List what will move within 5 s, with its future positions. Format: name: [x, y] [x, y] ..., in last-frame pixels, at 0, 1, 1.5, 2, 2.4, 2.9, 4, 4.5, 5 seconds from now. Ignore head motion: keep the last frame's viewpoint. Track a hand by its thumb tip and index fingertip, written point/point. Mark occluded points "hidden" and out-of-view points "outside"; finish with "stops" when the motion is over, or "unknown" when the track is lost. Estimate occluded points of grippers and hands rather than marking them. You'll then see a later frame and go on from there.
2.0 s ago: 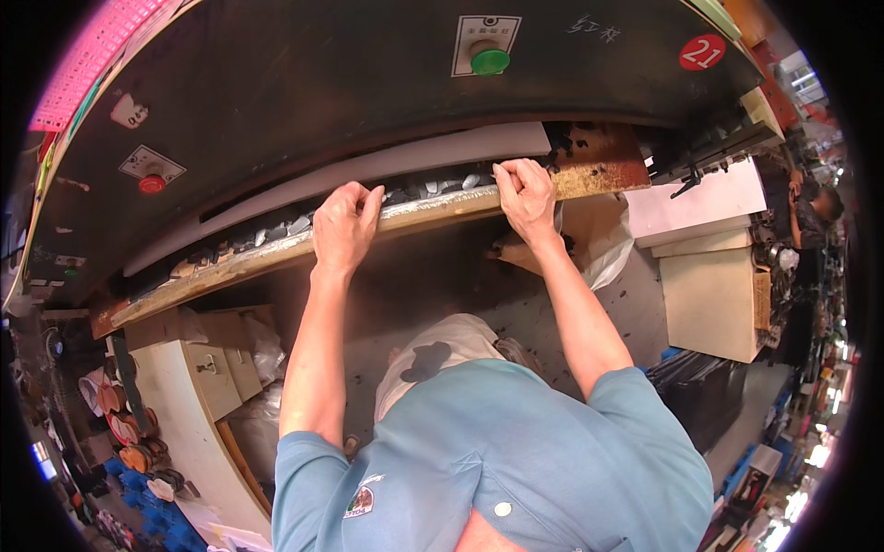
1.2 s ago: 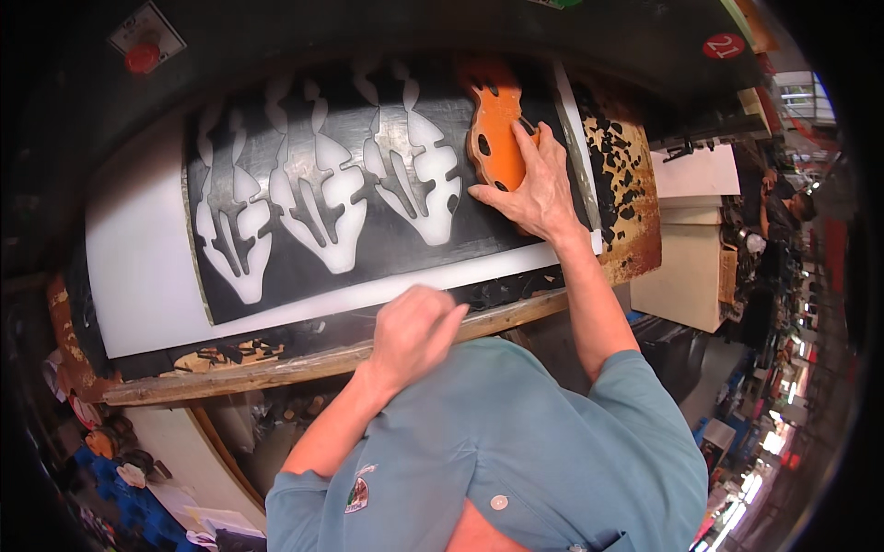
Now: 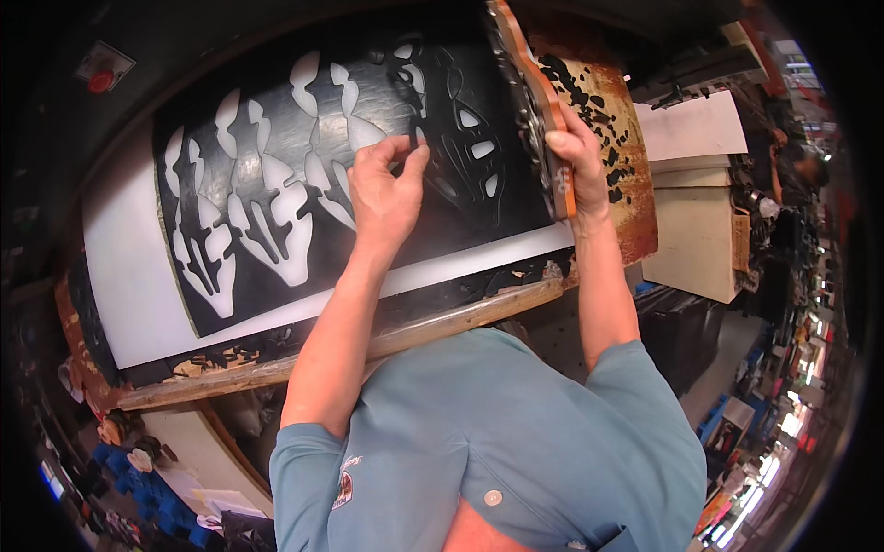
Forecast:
orange cutting die: [533, 103] [546, 140] [546, 140] [546, 140] [546, 140] [546, 140] [567, 122] [548, 115] [541, 124]
black openwork cut piece: [453, 131] [437, 109] [415, 127] [415, 114] [417, 134] [325, 185] [100, 319] hidden hidden
narrow black offcut: hidden hidden hidden hidden hidden [534, 55] [441, 116] stops
left hand: [423, 147]/[415, 140] [416, 178]/[429, 163] [387, 206]/[394, 182] [388, 185]/[401, 165] [390, 195]/[399, 183] [270, 272]/[276, 258] [100, 354]/[102, 350] [121, 302]/[119, 291] [445, 258]/[451, 220]
right hand: [552, 138]/[532, 95] [445, 186]/[445, 150] [418, 204]/[420, 155] [415, 177]/[413, 153] [423, 141]/[421, 153] [589, 57]/[576, 66] [560, 169]/[589, 133] [537, 184]/[578, 138] [539, 203]/[569, 143]

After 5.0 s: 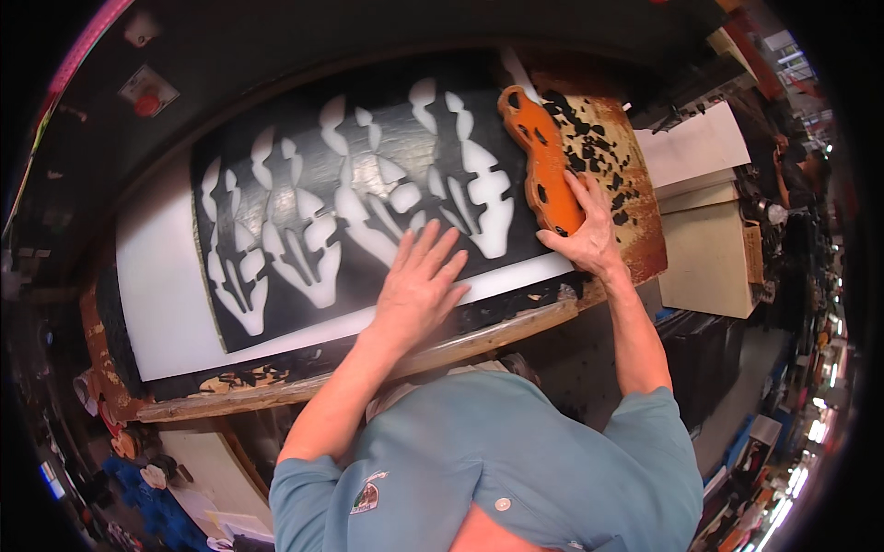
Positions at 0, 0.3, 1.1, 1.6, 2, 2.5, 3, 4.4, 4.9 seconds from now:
orange cutting die: [541, 159] [639, 150] [559, 154] [566, 156] [635, 198] [639, 219] [585, 191] [496, 183] [454, 189]
large black material sheet: [352, 200] [359, 185] [364, 189] [373, 183] [375, 182] [374, 192] [379, 228] [394, 243] [383, 246]
left hand: [460, 289]/[463, 254] [445, 283]/[446, 260] [447, 282]/[448, 262] [446, 280]/[447, 260] [551, 195]/[535, 150] [462, 279]/[454, 231] [470, 334]/[468, 326] [409, 332]/[413, 311] [256, 301]/[243, 271]
right hand: [545, 234]/[570, 175] [663, 226]/[633, 156] [538, 191]/[568, 154] [557, 191]/[575, 150] [641, 254]/[625, 203] [641, 285]/[632, 224] [601, 250]/[588, 186] [512, 245]/[520, 174] [470, 259]/[488, 192]

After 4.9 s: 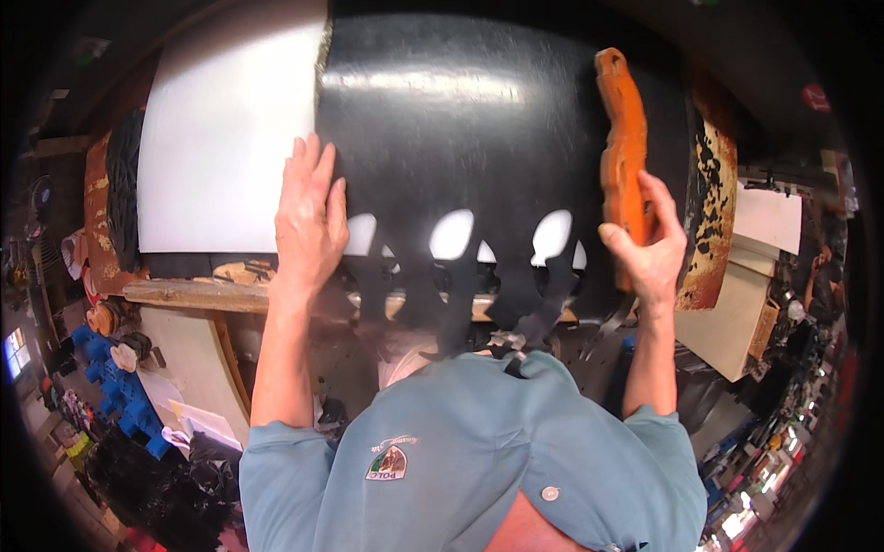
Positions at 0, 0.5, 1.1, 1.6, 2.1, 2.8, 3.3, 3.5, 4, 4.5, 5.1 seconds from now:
orange cutting die: [626, 159] [438, 104] [432, 107] [428, 107] [397, 128] [397, 128] [397, 128] [397, 128] [397, 128] [427, 218] [468, 247]
large black material sheet: [497, 172] [449, 380] stops
wooden sliding table with white cutting board: [401, 159] [401, 159] [401, 159] [401, 159] [374, 160] [394, 183] [393, 196] [396, 202] [371, 265] [364, 356] [364, 356]
left hand: [332, 182]/[331, 141] [345, 181]/[341, 143] [344, 168]/[338, 129] [338, 160]/[332, 125] [386, 260]/[384, 265] [367, 202]/[356, 217] [368, 201]/[358, 213] [373, 203]/[362, 216] [395, 317]/[390, 319] [362, 317]/[348, 297] [411, 329]/[413, 322]
right hand: [603, 229]/[637, 174] [392, 184]/[419, 106] [415, 230]/[413, 122] [419, 222]/[412, 133] [447, 200]/[465, 153] [564, 204]/[571, 210] [549, 204]/[555, 205] [553, 208]/[556, 208] [482, 290]/[506, 243] [390, 347]/[398, 281] [464, 372]/[456, 273]

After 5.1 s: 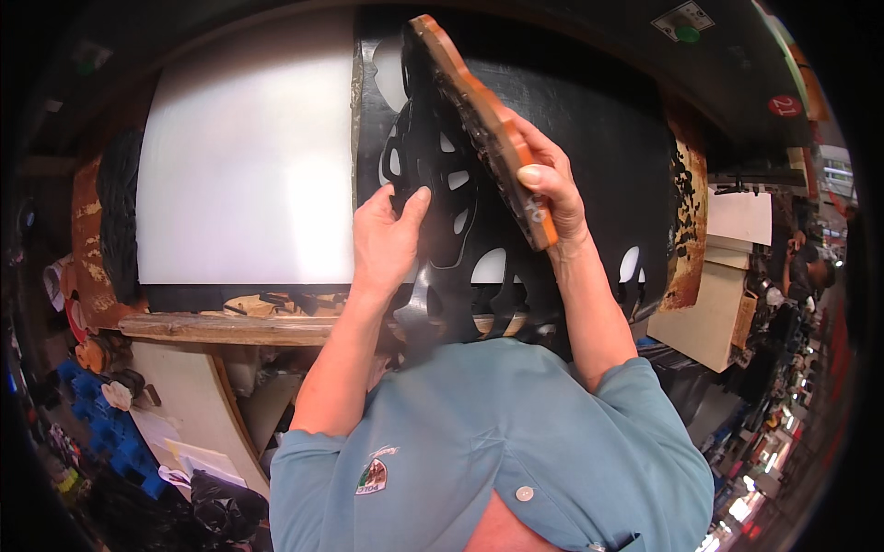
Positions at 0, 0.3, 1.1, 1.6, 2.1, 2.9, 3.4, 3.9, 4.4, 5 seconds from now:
orange cutting die: [486, 127] [576, 136] [559, 197] stops
black openwork cut piece: [431, 166] [419, 164] [406, 153] [407, 151] [396, 164] [386, 176] [323, 224] [236, 242] [213, 276] [234, 246]
narrow black offcut: hidden hidden hidden hidden hidden [423, 131] [500, 75] [504, 89] [486, 107] [483, 116]
left hand: [428, 194]/[429, 191] [389, 184]/[400, 175] [381, 209]/[401, 201] [379, 191]/[397, 197] [351, 213]/[372, 216] [344, 215]/[370, 237] [275, 264]/[280, 279] [172, 260]/[179, 267] [152, 304]/[163, 296] [179, 241]/[191, 235]
right hand: [522, 174]/[492, 111] [597, 182]/[568, 128] [423, 229]/[409, 180] [407, 205]/[405, 183] [426, 201]/[417, 177] [450, 157]/[442, 162] [590, 87]/[580, 86] [598, 96]/[585, 98] [565, 92]/[555, 89] [562, 96]/[550, 95]

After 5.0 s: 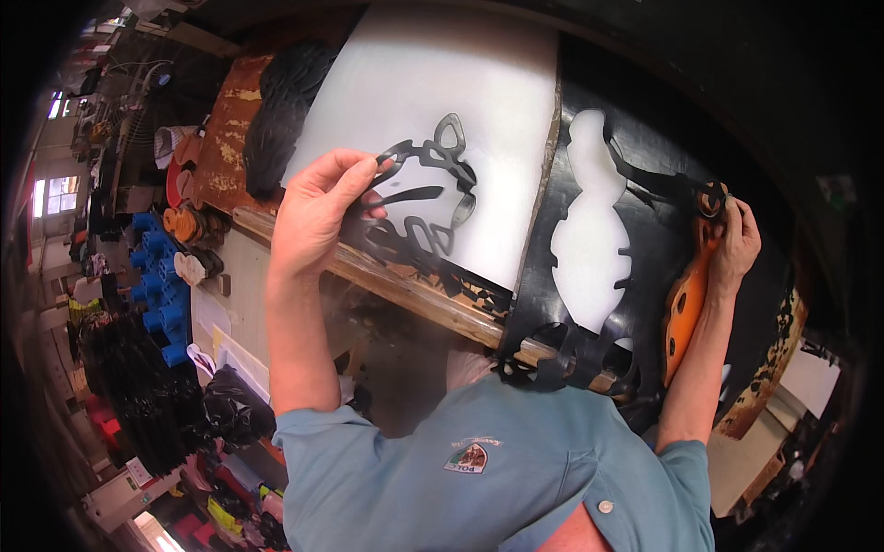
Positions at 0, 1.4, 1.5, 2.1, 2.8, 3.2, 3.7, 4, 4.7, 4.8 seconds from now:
orange cutting die: [687, 297] [687, 297] [687, 297] [692, 262] [697, 242] [704, 233] [675, 214] [676, 221] [664, 228] [661, 232]
large black material sheet: [652, 241] [652, 241] [652, 241] [635, 258] [628, 275] stops
wooden sliding table with white cutting board: [552, 207] [552, 207] [552, 207] [552, 207] [552, 207] [552, 207] [552, 207] [552, 207] [546, 234] [544, 237]
narrow black offcut: [666, 186] [634, 202] [621, 207] [608, 172] [611, 160] stops
left hand: [367, 161]/[379, 161] [419, 129]/[423, 111] [469, 140]/[475, 119] [598, 161]/[603, 117] [591, 276]/[591, 267] [617, 253]/[630, 224] [614, 249]/[623, 221] [613, 244]/[625, 218] [575, 345]/[579, 344] [577, 340]/[578, 340]
right hand: [729, 199]/[720, 193] [685, 221]/[677, 219] [654, 242]/[649, 238] [651, 306]/[704, 260] [657, 273]/[711, 231] [661, 287]/[707, 245] [637, 267]/[684, 220] [640, 294]/[685, 242] [637, 300]/[699, 263] [636, 295]/[697, 260]

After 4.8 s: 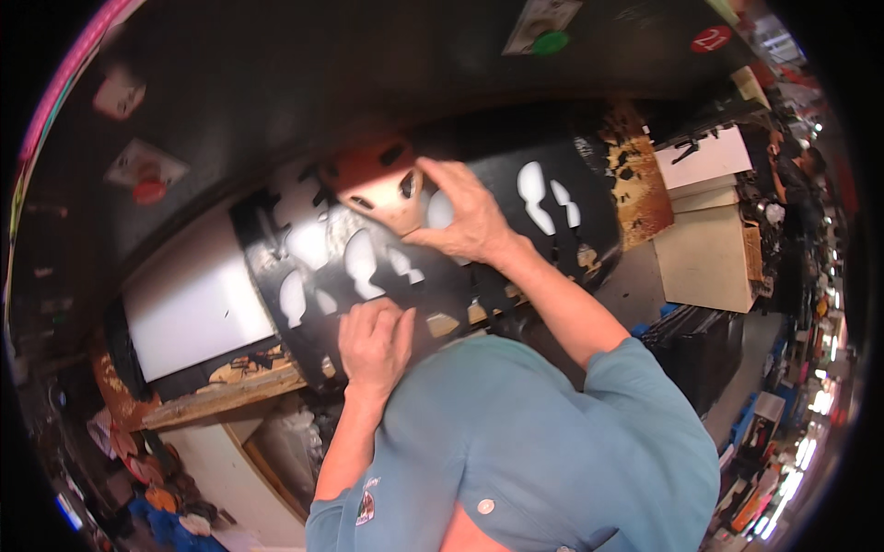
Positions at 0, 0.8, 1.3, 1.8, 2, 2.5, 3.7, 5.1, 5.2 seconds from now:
orange cutting die: [376, 177] hidden hidden [374, 174] [363, 167] [396, 136] [420, 137] [414, 149] [414, 149]
wooden sliding table with white cutting board: [331, 269] [368, 286] [353, 289] [334, 269] [306, 246] stops
black openwork cut piece: hidden hidden hidden hidden hidden hidden [340, 190] [317, 207] [315, 232]
left hand: [404, 316]/[398, 315] [384, 283]/[373, 301] [387, 278]/[374, 297] [400, 302]/[384, 316] [345, 232]/[340, 227] [364, 215]/[351, 184] [323, 253]/[331, 262] [317, 285]/[325, 280] [300, 300]/[309, 295]
right hand: [410, 237]/[421, 161] [500, 219]/[511, 225] [490, 223]/[498, 222] [486, 227]/[494, 219] [382, 217]/[394, 142] [407, 180]/[406, 127] [439, 149]/[424, 118] [333, 209]/[332, 212] [371, 146]/[372, 163]

